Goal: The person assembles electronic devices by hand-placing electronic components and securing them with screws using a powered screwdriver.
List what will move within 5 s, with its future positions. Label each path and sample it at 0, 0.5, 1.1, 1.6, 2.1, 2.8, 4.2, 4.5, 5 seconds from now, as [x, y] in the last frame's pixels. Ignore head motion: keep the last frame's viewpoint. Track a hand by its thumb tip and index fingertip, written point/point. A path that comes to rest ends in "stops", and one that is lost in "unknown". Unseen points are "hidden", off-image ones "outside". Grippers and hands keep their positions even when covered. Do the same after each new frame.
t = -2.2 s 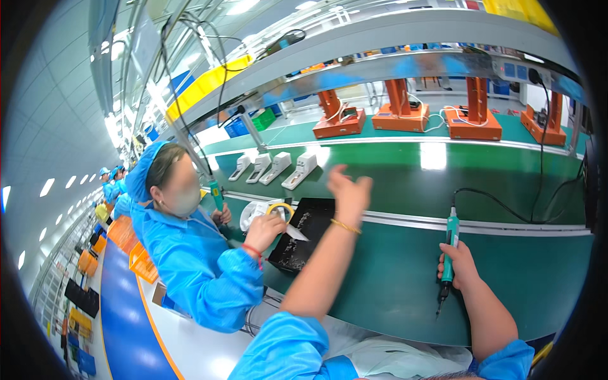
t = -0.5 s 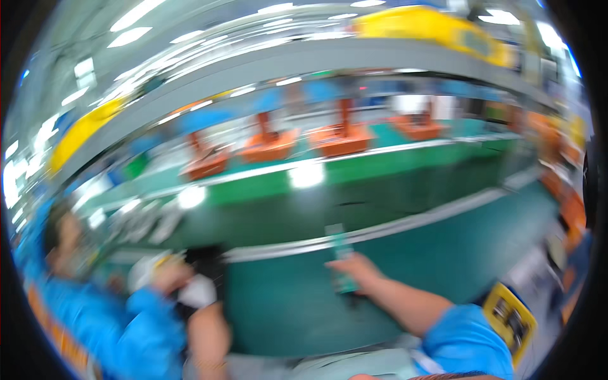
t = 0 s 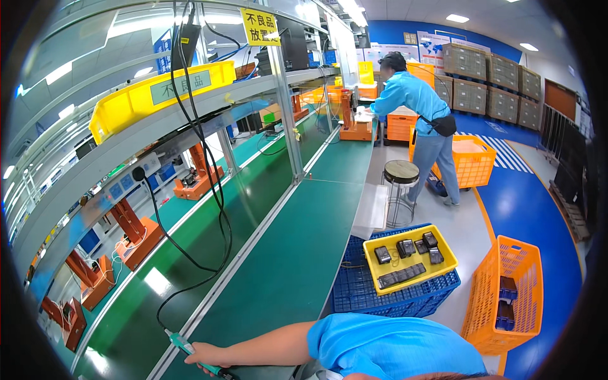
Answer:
right hand: [185, 359]/[191, 356] [181, 366]/[186, 362] [190, 360]/[194, 355] [190, 358]/[195, 353] [190, 358]/[196, 353] [191, 355]/[194, 350] [188, 356]/[191, 352] [192, 345]/[195, 344] [183, 345]/[188, 347]

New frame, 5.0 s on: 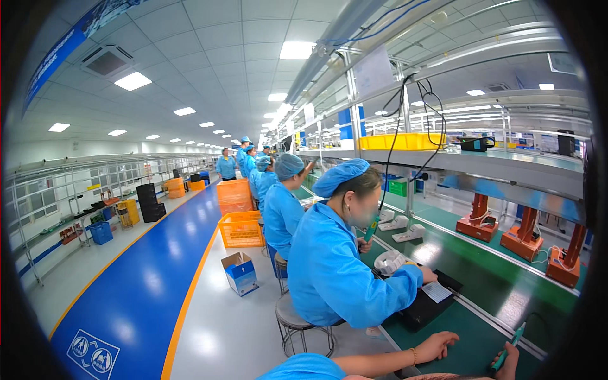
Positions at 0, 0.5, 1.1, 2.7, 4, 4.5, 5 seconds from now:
left hand: [448, 344]/[457, 340] [448, 336]/[455, 335] [446, 335]/[455, 327] [373, 378]/[372, 377] [414, 312]/[407, 310] [417, 316]/[415, 310] [413, 315]/[414, 312]

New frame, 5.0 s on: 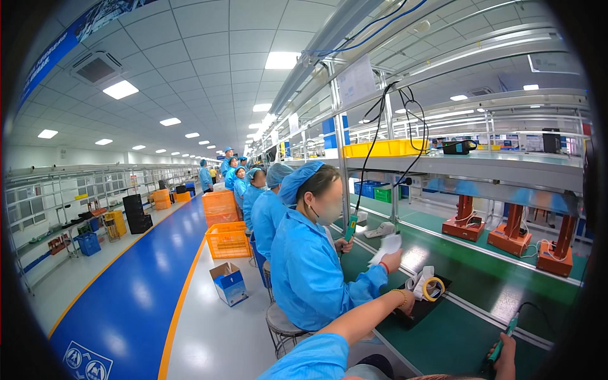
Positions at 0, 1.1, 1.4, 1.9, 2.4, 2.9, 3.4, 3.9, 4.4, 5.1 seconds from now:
bundle of white label sheets: [423, 283] [423, 283] [423, 283] [423, 283] [423, 283] [423, 295] stops
left hand: [405, 317]/[406, 314] [406, 313]/[406, 312] [402, 313]/[402, 313] [402, 311]/[402, 312] [413, 299]/[411, 297] [429, 289]/[420, 279] [429, 292]/[427, 271] stops

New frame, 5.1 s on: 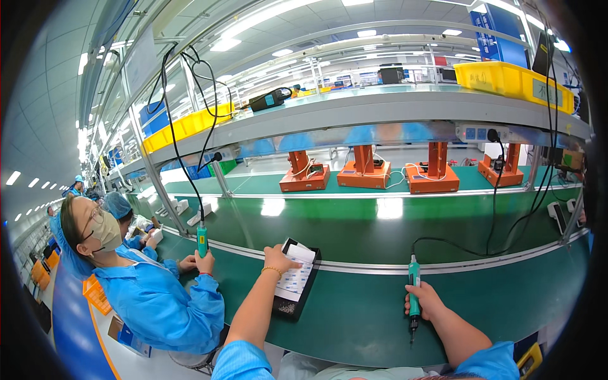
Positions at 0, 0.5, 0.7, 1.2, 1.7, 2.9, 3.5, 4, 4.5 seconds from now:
bundle of white label sheets: [295, 269] [294, 266] [293, 258] [267, 235] [322, 171] [391, 134] [395, 126] stops
left hand: [300, 268]/[281, 249] [299, 263]/[287, 247] [290, 252]/[282, 241] [260, 229]/[260, 220] [309, 160]/[312, 157] [366, 100]/[363, 105] [367, 88]/[360, 92] [360, 87]/[350, 88] [365, 89]/[352, 86]

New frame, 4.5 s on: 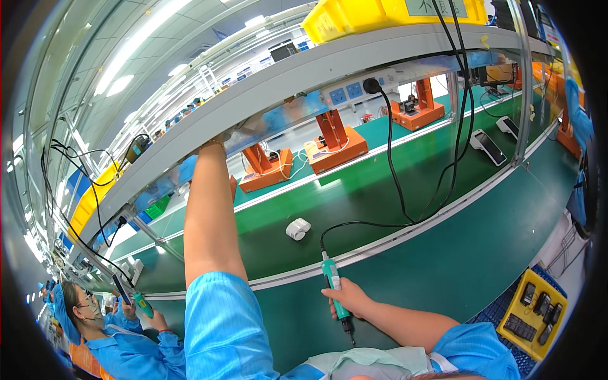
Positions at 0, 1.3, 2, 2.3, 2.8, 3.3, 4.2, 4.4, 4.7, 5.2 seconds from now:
teal electric screwdriver: hidden [339, 292] [342, 291] [343, 293] [341, 290] [342, 290] [343, 288] [338, 288] [350, 284] [349, 278]
small white charger block: [298, 229] [192, 196] hidden hidden hidden hidden hidden hidden hidden hidden
left hand: [206, 102]/[197, 104] [208, 198]/[202, 190] [170, 153]/[164, 145] [169, 155]/[163, 148] [251, 331]/[249, 318] outside/[323, 375] outside outside outside outside

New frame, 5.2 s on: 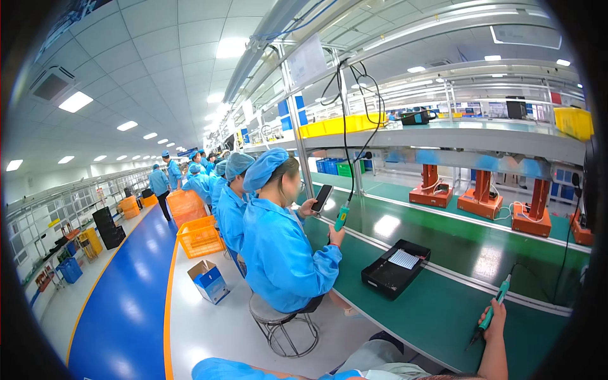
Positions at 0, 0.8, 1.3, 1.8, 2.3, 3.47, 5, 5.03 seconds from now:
left hand: [289, 345]/[285, 336] [308, 354]/[307, 346] [315, 364]/[314, 357] [316, 375]/[313, 370] [386, 344]/[385, 341] [386, 296]/[382, 291] [402, 270]/[395, 262] [402, 270]/[395, 262]

